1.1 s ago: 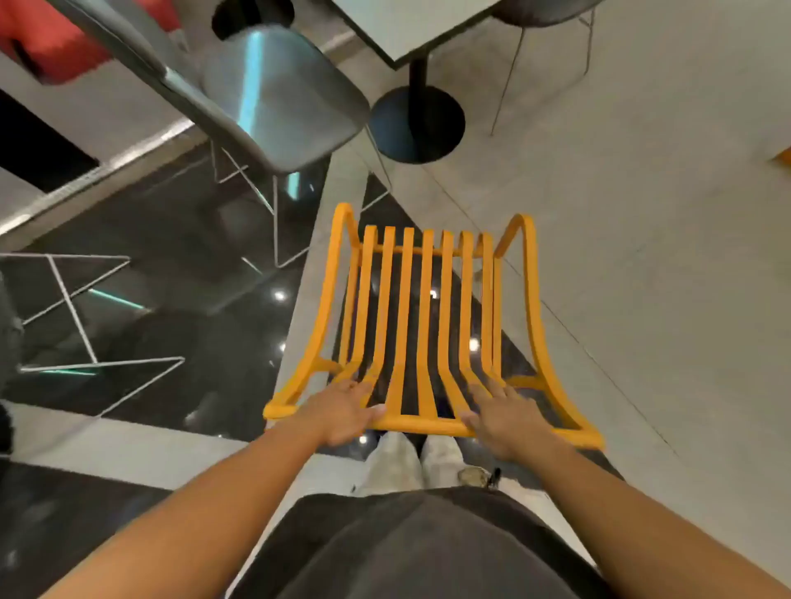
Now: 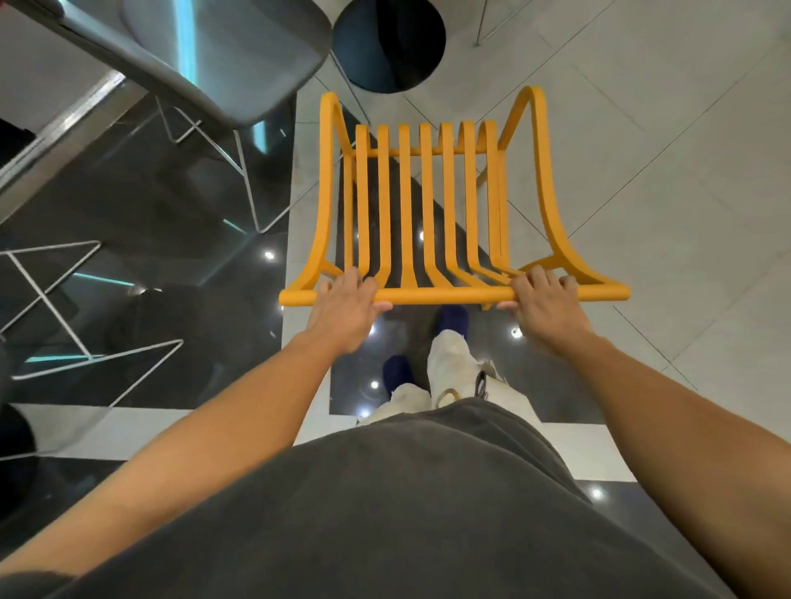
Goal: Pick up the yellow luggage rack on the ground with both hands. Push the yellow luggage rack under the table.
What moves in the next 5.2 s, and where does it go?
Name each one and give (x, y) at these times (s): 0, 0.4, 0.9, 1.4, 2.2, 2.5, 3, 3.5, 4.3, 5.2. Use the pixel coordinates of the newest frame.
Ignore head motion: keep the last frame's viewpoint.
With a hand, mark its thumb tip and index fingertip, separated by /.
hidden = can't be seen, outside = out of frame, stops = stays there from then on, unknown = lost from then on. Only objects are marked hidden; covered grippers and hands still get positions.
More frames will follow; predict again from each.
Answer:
yellow slatted chair-like luggage rack: (429, 216) (453, 126) (479, 49) (483, 3) outside outside outside outside outside outside
left hand: (387, 299)/(371, 292) (411, 206)/(395, 202) (447, 130)/(429, 128) (450, 78)/(430, 83) outside/(410, 7) outside outside outside outside outside
right hand: (503, 297)/(524, 295) (527, 201)/(546, 198) (560, 122)/(577, 119) (560, 65)/(576, 66) outside outside outside outside outside outside

